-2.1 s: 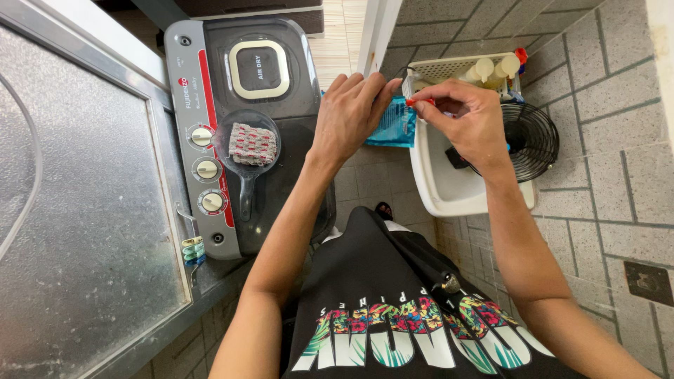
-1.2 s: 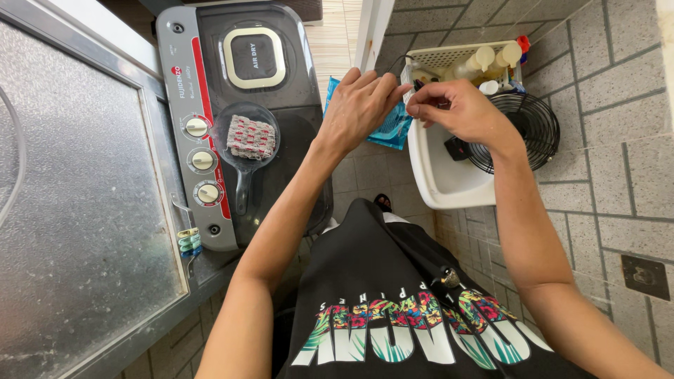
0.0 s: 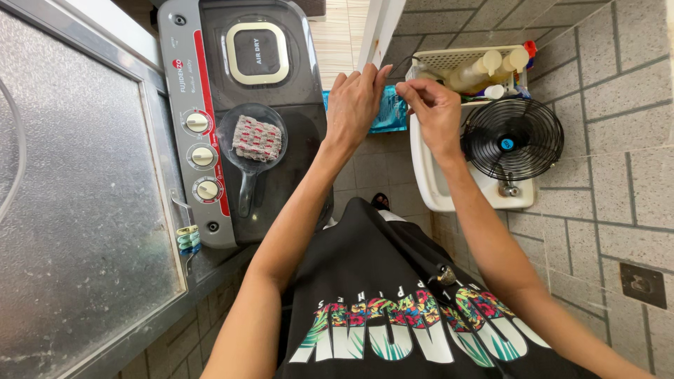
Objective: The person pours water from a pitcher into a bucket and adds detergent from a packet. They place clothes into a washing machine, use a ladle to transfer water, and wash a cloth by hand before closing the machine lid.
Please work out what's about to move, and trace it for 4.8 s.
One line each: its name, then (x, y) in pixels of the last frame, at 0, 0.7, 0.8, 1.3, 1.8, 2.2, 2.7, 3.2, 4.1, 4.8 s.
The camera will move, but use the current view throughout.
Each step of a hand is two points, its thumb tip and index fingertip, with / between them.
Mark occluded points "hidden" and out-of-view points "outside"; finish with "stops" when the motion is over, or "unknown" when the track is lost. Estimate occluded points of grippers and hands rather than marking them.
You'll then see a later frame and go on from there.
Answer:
blue detergent packet: (385, 111) (393, 140) (408, 146) (437, 128) (450, 131) stops
clear gray plastic ladle: (252, 142) (252, 142) (252, 142) (252, 142) (256, 141) (254, 143) (219, 155) (231, 148) (252, 275) (350, 378)
white and red knitted cloth: (257, 139) (257, 139) (257, 139) (257, 139) (252, 141) (257, 143) (207, 141) (222, 159) (249, 279) outside
left hand: (388, 71)/(373, 86) (402, 100)/(388, 109) (400, 114)/(393, 117) (252, 166)/(210, 161) (272, 164)/(282, 181) (280, 168)/(278, 179) (257, 172)/(263, 182) (268, 171)/(275, 181) (289, 255)/(298, 258) (370, 347)/(377, 343)
right hand: (400, 86)/(399, 83) (405, 135)/(407, 127) (427, 144)/(430, 135) (434, 142)/(436, 138) (351, 146)/(349, 141) (289, 148)/(290, 116) (248, 148)/(233, 123) (259, 166)/(236, 159) (228, 256)/(217, 252) (335, 354)/(341, 342)

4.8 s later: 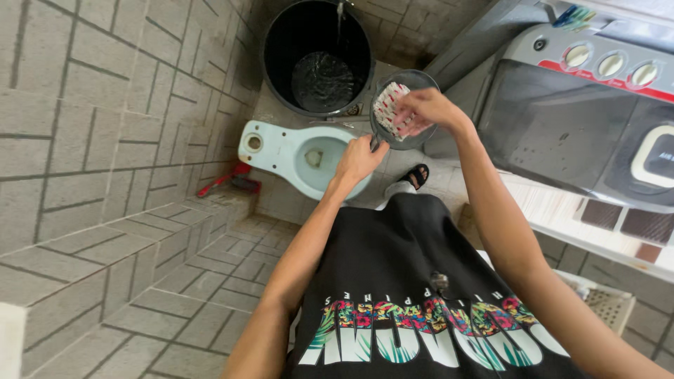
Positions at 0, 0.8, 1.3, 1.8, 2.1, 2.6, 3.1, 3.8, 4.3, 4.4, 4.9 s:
clear gray plastic ladle: (404, 112) (488, 121) (594, 181) (508, 235) (470, 272) (468, 274) (451, 281) (463, 280) stops
white and red knitted cloth: (395, 109) (490, 117) (603, 181) (517, 233) (475, 266) (473, 271) (458, 282) (497, 293) hidden hidden hidden
left hand: (386, 142)/(373, 149) (461, 121)/(441, 149) (580, 182)/(556, 186) (520, 212)/(510, 198) (481, 244)/(471, 242) (488, 264)/(472, 250) (465, 274)/(451, 261) (576, 275)/(573, 280) (651, 190)/(666, 192) (641, 166)/(669, 162) (536, 90)/(563, 55)
right hand: (400, 104)/(400, 115) (514, 131)/(507, 123) (610, 204)/(604, 195) (498, 253)/(481, 244) (461, 287)/(450, 278) (450, 284)/(438, 276) (439, 294)/(424, 286) (501, 318)/(486, 308) (594, 302)/(589, 293) (633, 276)/(631, 265) (583, 125)/(605, 133)

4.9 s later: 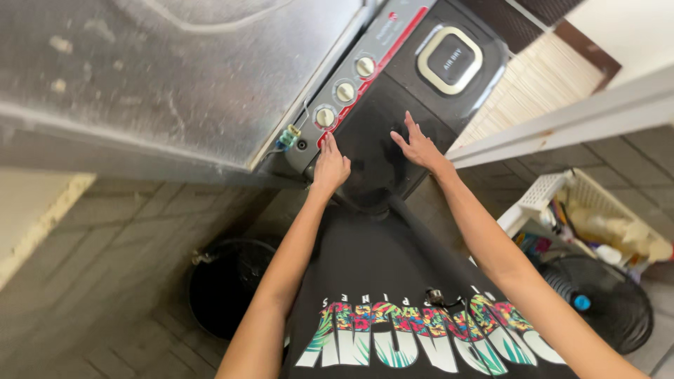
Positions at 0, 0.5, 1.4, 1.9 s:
translucent dark washer lid: (379, 142) (377, 149) (414, 144) (442, 148)
left hand: (346, 157)/(327, 130) (314, 167)/(296, 177) (370, 118)/(340, 76) (424, 169)/(416, 159)
right hand: (393, 135)/(409, 111) (445, 130)/(447, 143) (513, 98)/(502, 102) (515, 96)/(489, 96)

